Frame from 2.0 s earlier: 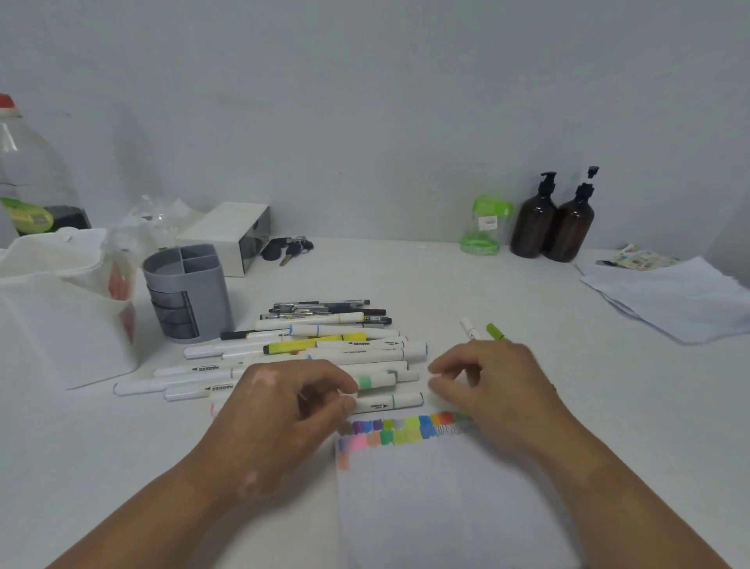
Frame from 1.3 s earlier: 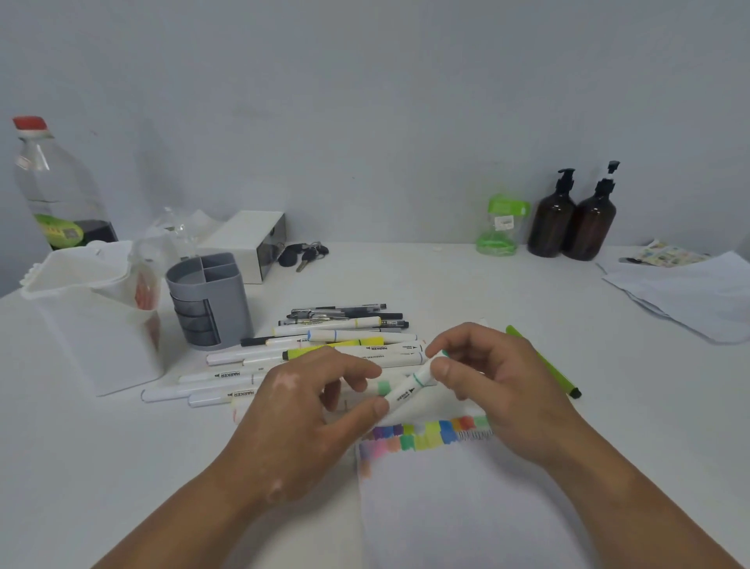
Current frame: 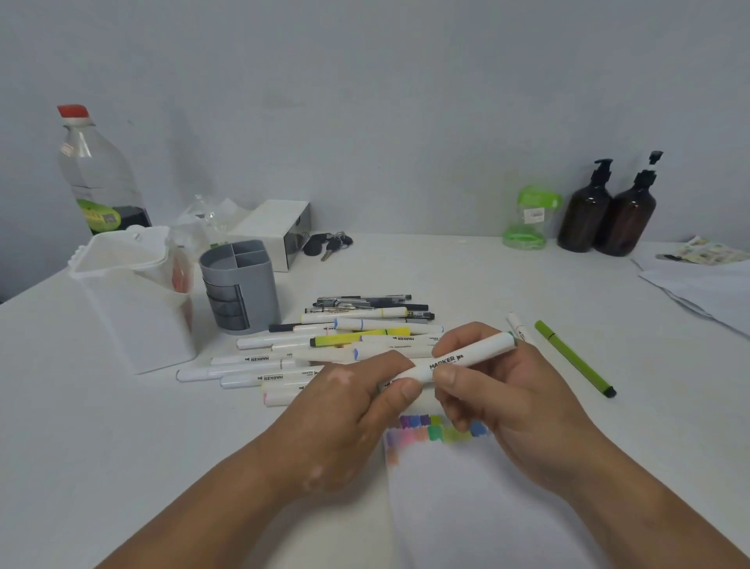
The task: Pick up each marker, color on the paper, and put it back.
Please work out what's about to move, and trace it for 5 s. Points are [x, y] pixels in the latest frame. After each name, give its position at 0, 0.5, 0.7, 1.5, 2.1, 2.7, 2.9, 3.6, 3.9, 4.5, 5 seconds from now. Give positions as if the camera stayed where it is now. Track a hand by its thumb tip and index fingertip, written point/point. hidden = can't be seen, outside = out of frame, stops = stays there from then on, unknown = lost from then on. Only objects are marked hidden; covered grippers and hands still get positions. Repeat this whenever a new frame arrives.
white marker with green ends: [451, 361] [455, 373] [515, 348] [469, 411] [467, 413] [469, 413] [475, 408] [533, 354] [521, 362] [490, 372] [453, 372]
left hand: [415, 377]/[422, 390] [435, 384]/[435, 393] [436, 492]/[414, 395] [427, 507]/[410, 397] [426, 508]/[410, 399] [426, 505]/[409, 395] [422, 508]/[406, 400] [389, 385]/[384, 373] [405, 393]/[410, 384] [405, 388]/[418, 382] [384, 367]/[394, 353]
right hand: [436, 378]/[432, 365] [431, 385]/[427, 389] [491, 355]/[486, 359] [423, 427]/[419, 425] [425, 432]/[419, 427] [429, 431]/[420, 425] [428, 425]/[422, 421] [488, 356]/[493, 359] [481, 369]/[481, 365] [461, 379]/[454, 373] [477, 373]/[462, 364]

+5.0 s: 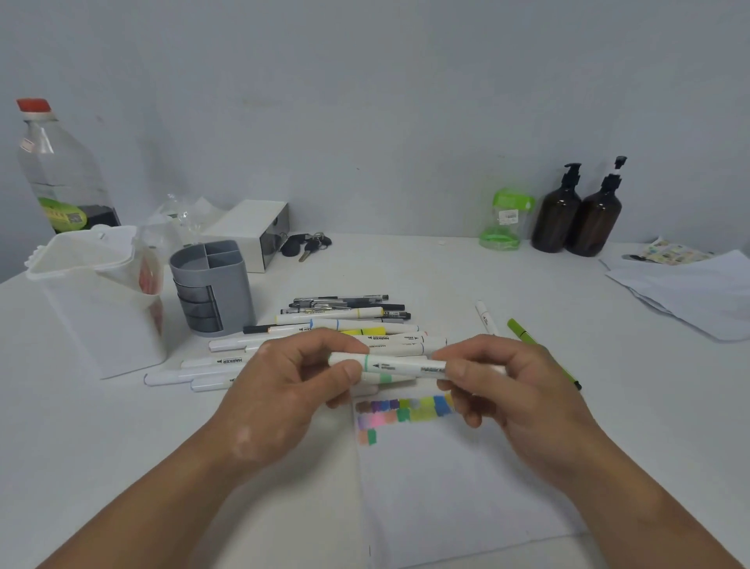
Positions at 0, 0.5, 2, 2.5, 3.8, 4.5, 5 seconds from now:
white marker with green ends: [416, 368] [563, 305] [563, 353] stops
cream highlighter with mint green band: [373, 379] [373, 379] [401, 320] [417, 358] [446, 379] [414, 415] [419, 414]
left hand: [355, 366]/[365, 352] [382, 382]/[375, 368] [368, 405]/[372, 405] [368, 383]/[372, 385] [400, 468]/[383, 407] [397, 485]/[383, 404] [397, 484]/[383, 403]
right hand: [444, 369]/[431, 362] [567, 322]/[570, 329] [413, 379]/[414, 370] [408, 377]/[401, 359] [439, 393]/[421, 394] [400, 429]/[390, 423] [404, 427]/[395, 425]

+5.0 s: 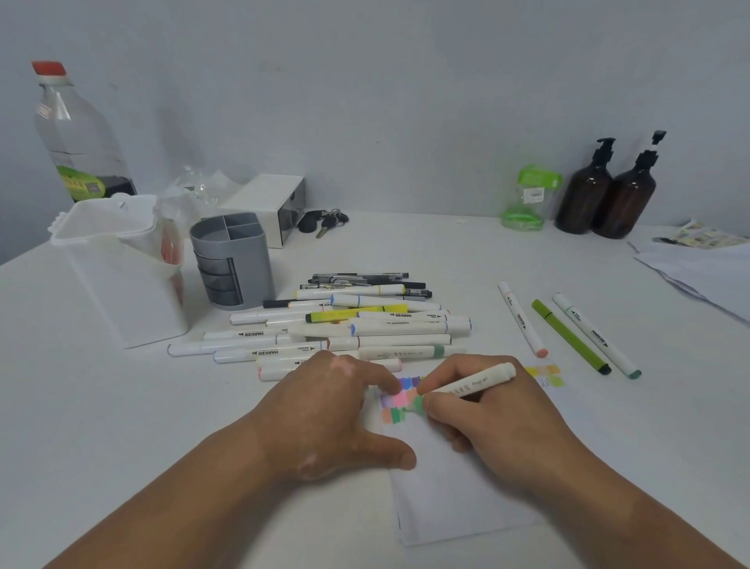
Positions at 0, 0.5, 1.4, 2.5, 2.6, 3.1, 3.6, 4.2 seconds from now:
cream highlighter with mint green band: [463, 388] [471, 384] [517, 331] [466, 346] [449, 346] [545, 313] [553, 334] [559, 349]
left hand: [425, 460]/[408, 380] [424, 463]/[406, 379] [386, 353]/[398, 338] [401, 355]/[411, 346] [391, 344]/[399, 334] [391, 346]/[399, 328] [386, 341]/[397, 331] [391, 339]/[401, 333]
right hand: [430, 404]/[422, 402] [433, 403]/[426, 403] [487, 337]/[481, 338] [456, 352]/[444, 343] [470, 352]/[457, 344] [564, 331]/[557, 344] [566, 343]/[562, 346] [424, 350]/[415, 343]

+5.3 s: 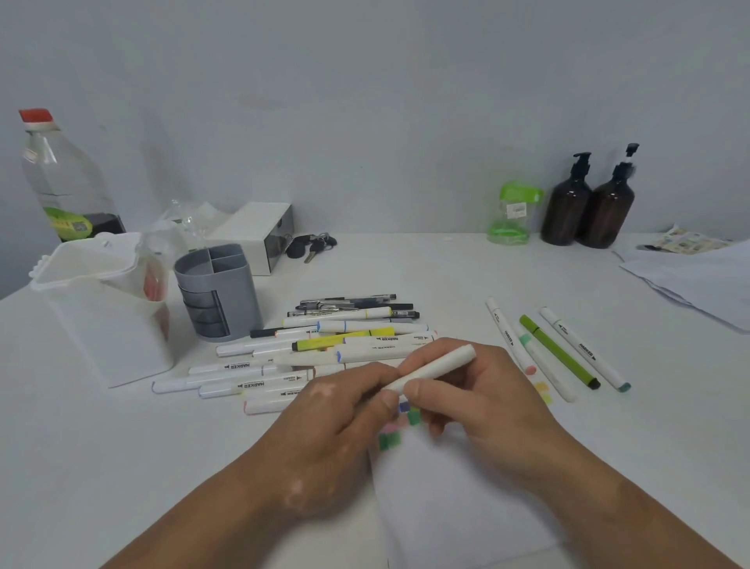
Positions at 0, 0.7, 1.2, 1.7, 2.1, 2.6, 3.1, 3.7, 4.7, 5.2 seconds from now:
cream highlighter with dark green band: [428, 371] [428, 387] [466, 399] [451, 414] [453, 410] [456, 408] [510, 360] [492, 368] [469, 383] [540, 328]
left hand: [398, 386]/[423, 404] [408, 399]/[417, 410] [424, 487]/[404, 417] [419, 483]/[402, 417] [422, 488]/[403, 417] [421, 486]/[403, 414] [356, 388]/[370, 371] [385, 394]/[390, 387] [392, 378]/[413, 387] [385, 381]/[402, 375]
right hand: [408, 392]/[402, 382] [399, 387]/[406, 399] [427, 421]/[428, 423] [418, 426]/[416, 427] [421, 422]/[418, 425] [424, 418]/[422, 419] [469, 361]/[476, 366] [469, 374]/[461, 371] [460, 384]/[445, 374] [547, 334]/[550, 343]

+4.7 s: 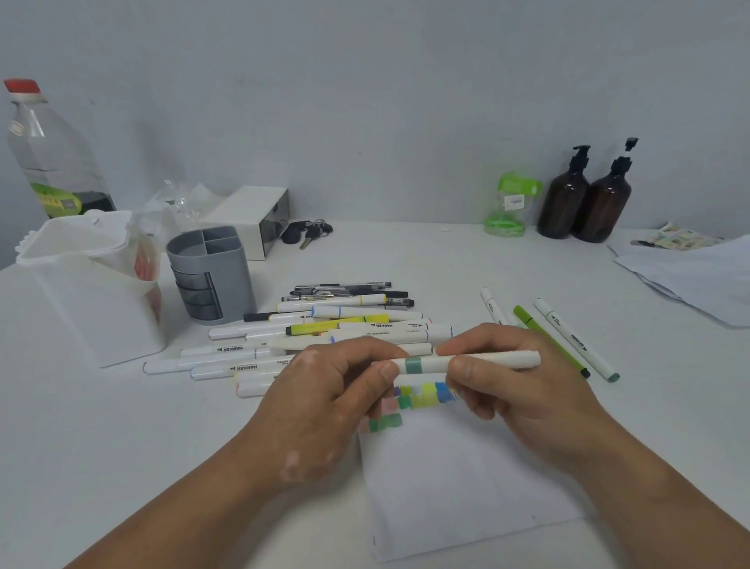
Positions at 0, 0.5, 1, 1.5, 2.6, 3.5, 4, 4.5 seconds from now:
cream highlighter with dark green band: [463, 364] [534, 315] [545, 338] [549, 353] stops
white marker with blue ends: [393, 336] [393, 336] [393, 336] [385, 337] [432, 346] [453, 356] [476, 375] [469, 386]
left hand: [386, 362]/[406, 371] [379, 365]/[396, 359] [384, 379]/[399, 385] [381, 385]/[384, 398] [396, 386]/[409, 370] [419, 404]/[411, 386] [423, 463]/[404, 395] [420, 466]/[404, 395]
right hand: [454, 368]/[439, 359] [541, 323]/[542, 332] [563, 347]/[556, 355] [415, 330]/[404, 310] [404, 365]/[409, 355] [416, 366]/[430, 370] [427, 400]/[422, 396] [425, 410]/[419, 408]

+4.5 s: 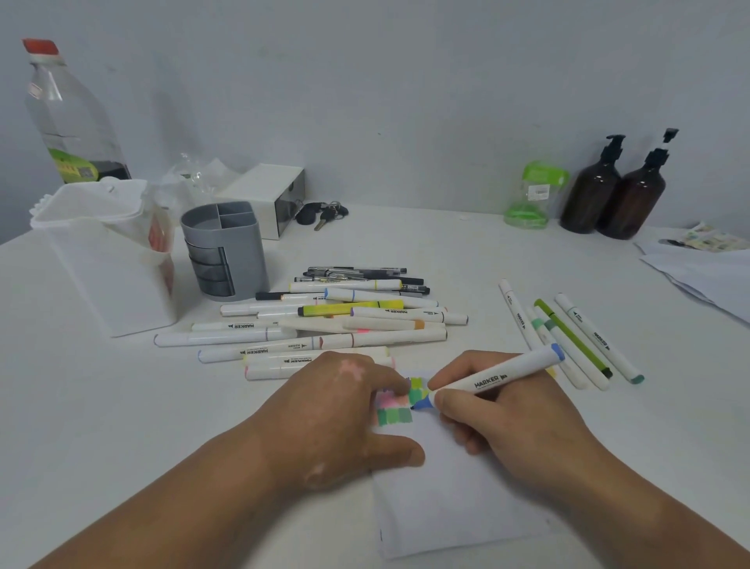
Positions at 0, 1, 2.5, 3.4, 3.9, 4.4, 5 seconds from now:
white marker with blue ends: [490, 378] [496, 376] [528, 341] [458, 351] [533, 309] [535, 314] [530, 291]
left hand: [431, 457]/[417, 384] [434, 457]/[418, 381] [411, 362]/[415, 358] [390, 334]/[401, 333] [399, 348]/[410, 326] [407, 366]/[416, 373] [407, 380]/[406, 388]
right hand: [438, 400]/[433, 397] [446, 397]/[441, 400] [489, 350]/[481, 342] [506, 362]/[490, 352] [558, 335]/[557, 344] [539, 342]/[547, 344] [462, 312]/[447, 307]

